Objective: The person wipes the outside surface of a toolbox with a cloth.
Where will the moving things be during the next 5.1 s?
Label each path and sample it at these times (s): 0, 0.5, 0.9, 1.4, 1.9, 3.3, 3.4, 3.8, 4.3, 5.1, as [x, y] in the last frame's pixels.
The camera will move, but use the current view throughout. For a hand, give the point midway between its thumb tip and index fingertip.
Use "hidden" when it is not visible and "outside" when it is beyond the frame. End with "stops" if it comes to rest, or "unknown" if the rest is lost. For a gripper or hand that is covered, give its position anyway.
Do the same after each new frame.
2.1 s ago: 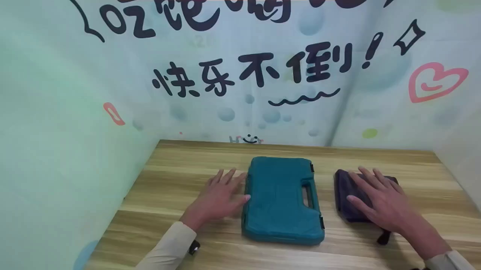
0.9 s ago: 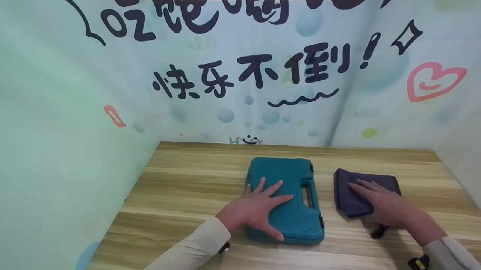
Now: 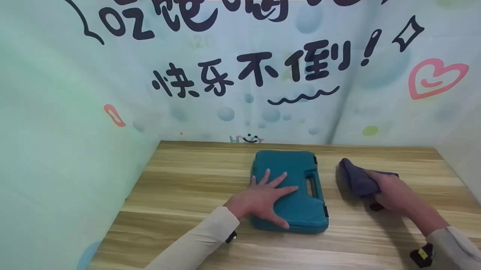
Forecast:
dark purple cloth: [366, 182] [366, 184] [365, 171] [354, 162] [326, 161] [319, 167] [318, 169] stops
right hand: [367, 177] [366, 179] [367, 166] [358, 157] [330, 156] [314, 165] [312, 166] [308, 169] stops

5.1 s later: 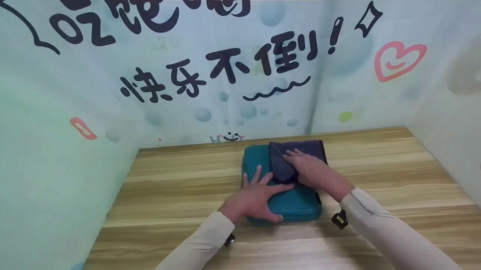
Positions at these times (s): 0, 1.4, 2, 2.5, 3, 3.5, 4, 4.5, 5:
right hand: [289, 158] [289, 153] [287, 148] [288, 149] [289, 149] [290, 150] [290, 151] [290, 153] [285, 156]

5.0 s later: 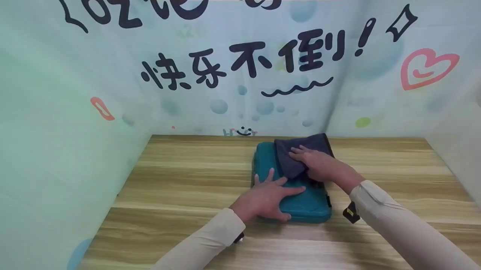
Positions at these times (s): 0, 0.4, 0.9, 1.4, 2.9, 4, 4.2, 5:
dark purple cloth: [302, 156] [293, 153] [285, 151] [280, 154] [278, 156] [288, 173] [289, 173] [294, 166]
left hand: [296, 197] [296, 198] [295, 198] [294, 198] [267, 190] stops
right hand: [298, 156] [289, 152] [280, 149] [275, 154] [275, 159] [286, 175] [288, 175] [294, 166]

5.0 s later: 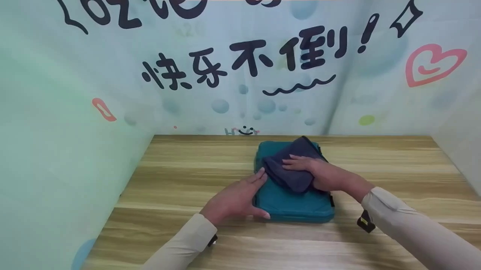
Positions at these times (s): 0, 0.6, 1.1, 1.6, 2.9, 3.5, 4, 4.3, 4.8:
dark purple cloth: [296, 166] [298, 161] [297, 163] [290, 168] [288, 186] [290, 194] [290, 197] [291, 197] [283, 200]
right hand: [297, 166] [297, 162] [294, 163] [286, 169] [281, 189] [282, 199] [286, 203] [284, 203] [271, 207]

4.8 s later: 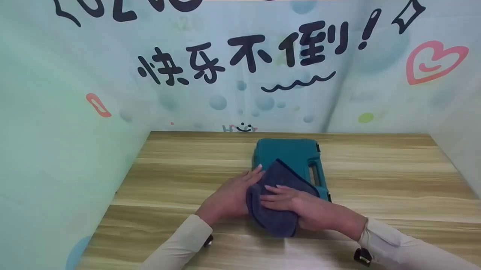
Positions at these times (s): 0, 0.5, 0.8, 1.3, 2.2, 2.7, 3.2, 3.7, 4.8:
dark purple cloth: [281, 198] [284, 198] [290, 199] [303, 195] [311, 175] [313, 168] [312, 163] [313, 164] [320, 178]
right hand: [269, 206] [278, 205] [286, 205] [295, 203] [309, 178] [315, 167] [317, 159] [318, 161] [320, 174]

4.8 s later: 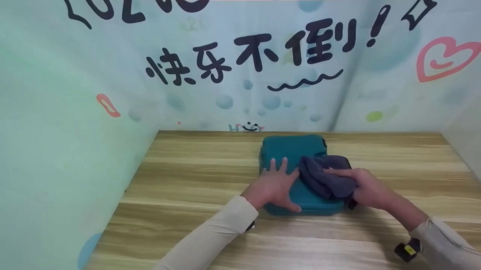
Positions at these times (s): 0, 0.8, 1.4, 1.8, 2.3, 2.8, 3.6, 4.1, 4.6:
dark purple cloth: [328, 178] [326, 169] [325, 150] [326, 142] [330, 146] [331, 156] [331, 163] [334, 169] [336, 176]
right hand: [327, 173] [331, 165] [330, 142] [331, 142] [333, 152] [329, 157] [330, 164] [333, 169] [335, 176]

